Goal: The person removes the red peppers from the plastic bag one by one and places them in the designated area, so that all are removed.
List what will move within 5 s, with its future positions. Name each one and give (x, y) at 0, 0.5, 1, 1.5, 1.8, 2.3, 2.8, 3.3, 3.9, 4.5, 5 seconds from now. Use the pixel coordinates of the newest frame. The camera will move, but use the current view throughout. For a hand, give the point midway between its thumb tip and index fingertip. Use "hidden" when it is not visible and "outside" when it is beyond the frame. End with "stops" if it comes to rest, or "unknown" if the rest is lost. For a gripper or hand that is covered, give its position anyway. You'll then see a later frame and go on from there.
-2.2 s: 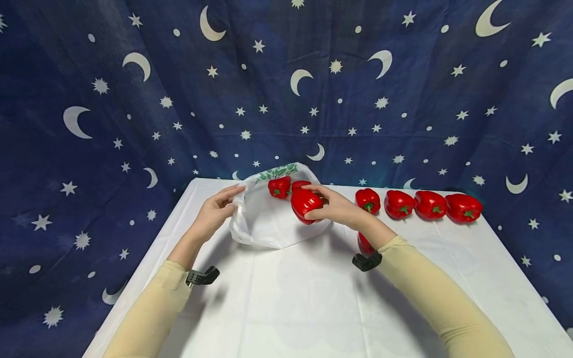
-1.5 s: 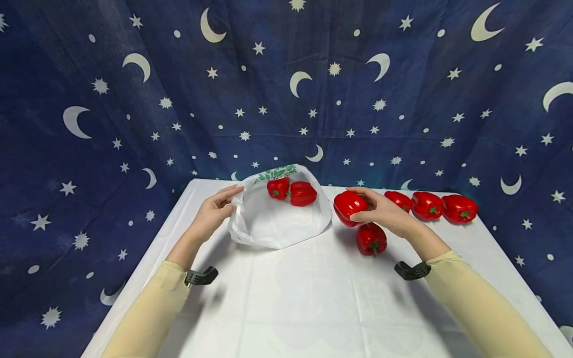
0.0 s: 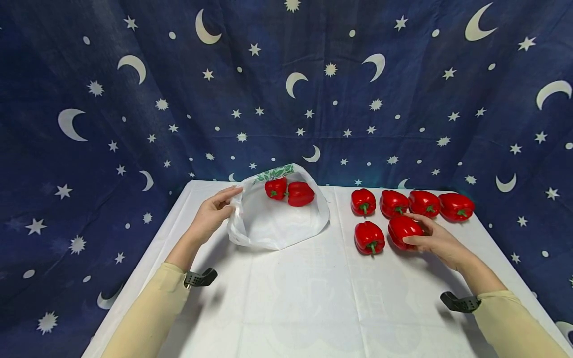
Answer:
left hand: (238, 200) (238, 200) (239, 201) (238, 201) (238, 202) (239, 201) (240, 197) (237, 183) (234, 181) (236, 183) (237, 184)
right hand: (409, 226) (410, 229) (408, 231) (406, 230) (407, 230) (419, 226) (416, 212) (342, 225) (292, 208) (279, 187) (277, 186)

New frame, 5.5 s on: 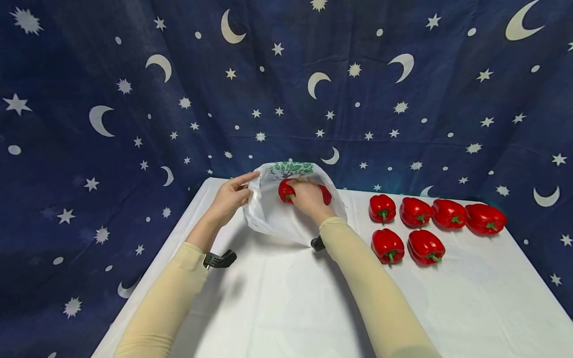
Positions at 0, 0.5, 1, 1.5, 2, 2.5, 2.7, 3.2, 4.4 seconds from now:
red bell pepper: (288, 191) (279, 202) (279, 202) (280, 201) (280, 201) (279, 203) (280, 201) (284, 202) (334, 195)
right hand: (290, 189) (281, 202) (276, 196) (278, 195) (278, 196) (278, 197) (278, 197) (283, 197) (337, 188)

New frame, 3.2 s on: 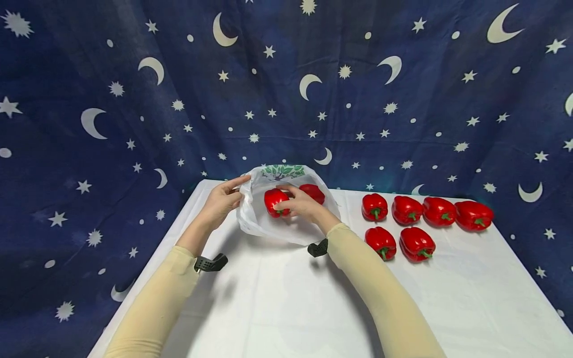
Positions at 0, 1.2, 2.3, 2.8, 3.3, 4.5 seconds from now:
red bell pepper: (278, 202) (326, 194) (404, 205) (442, 219) (455, 233) (457, 243)
right hand: (277, 197) (329, 187) (412, 196) (450, 211) (464, 224) (462, 234)

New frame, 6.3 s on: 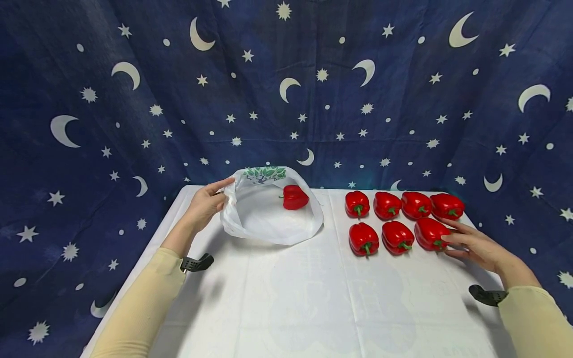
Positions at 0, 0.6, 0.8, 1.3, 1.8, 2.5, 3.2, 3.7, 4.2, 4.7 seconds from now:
red bell pepper: (295, 197) (295, 197) (295, 197) (295, 197) (295, 197) (294, 197) (293, 194) (284, 201) (283, 208) (283, 207)
left hand: (230, 190) (231, 190) (232, 190) (234, 191) (235, 190) (239, 192) stops
right hand: (446, 230) (460, 224) (442, 220) (357, 222) (303, 211) (293, 198) (291, 192) (284, 198) (284, 204) (287, 195)

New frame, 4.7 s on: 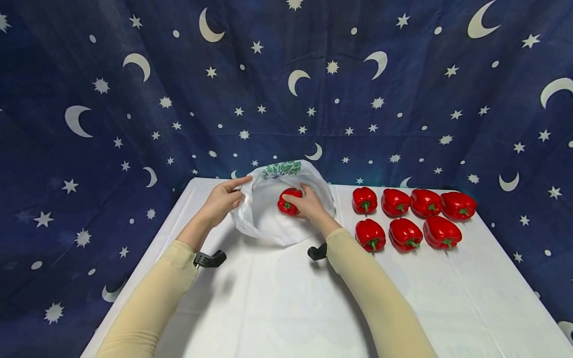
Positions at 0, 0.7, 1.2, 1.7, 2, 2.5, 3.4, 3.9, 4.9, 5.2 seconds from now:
red bell pepper: (290, 202) (290, 201) (289, 207) (290, 207) (290, 207) (292, 210) (323, 206) (354, 203) (418, 203) (445, 205)
right hand: (294, 189) (291, 191) (288, 196) (288, 199) (289, 198) (289, 204) (324, 201) (356, 199) (426, 198) (451, 198)

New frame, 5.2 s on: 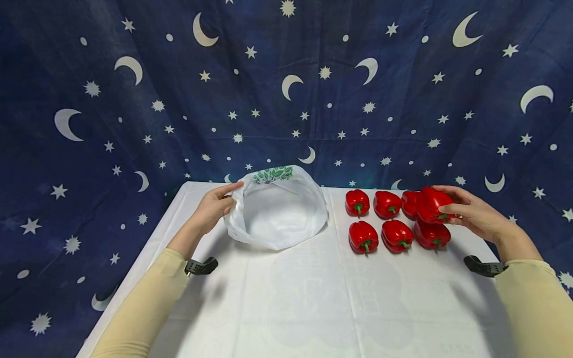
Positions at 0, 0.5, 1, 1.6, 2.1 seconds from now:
red bell pepper: (434, 206) (468, 218) (467, 233) stops
right hand: (440, 199) (472, 209) (473, 220) (470, 224) (479, 224)

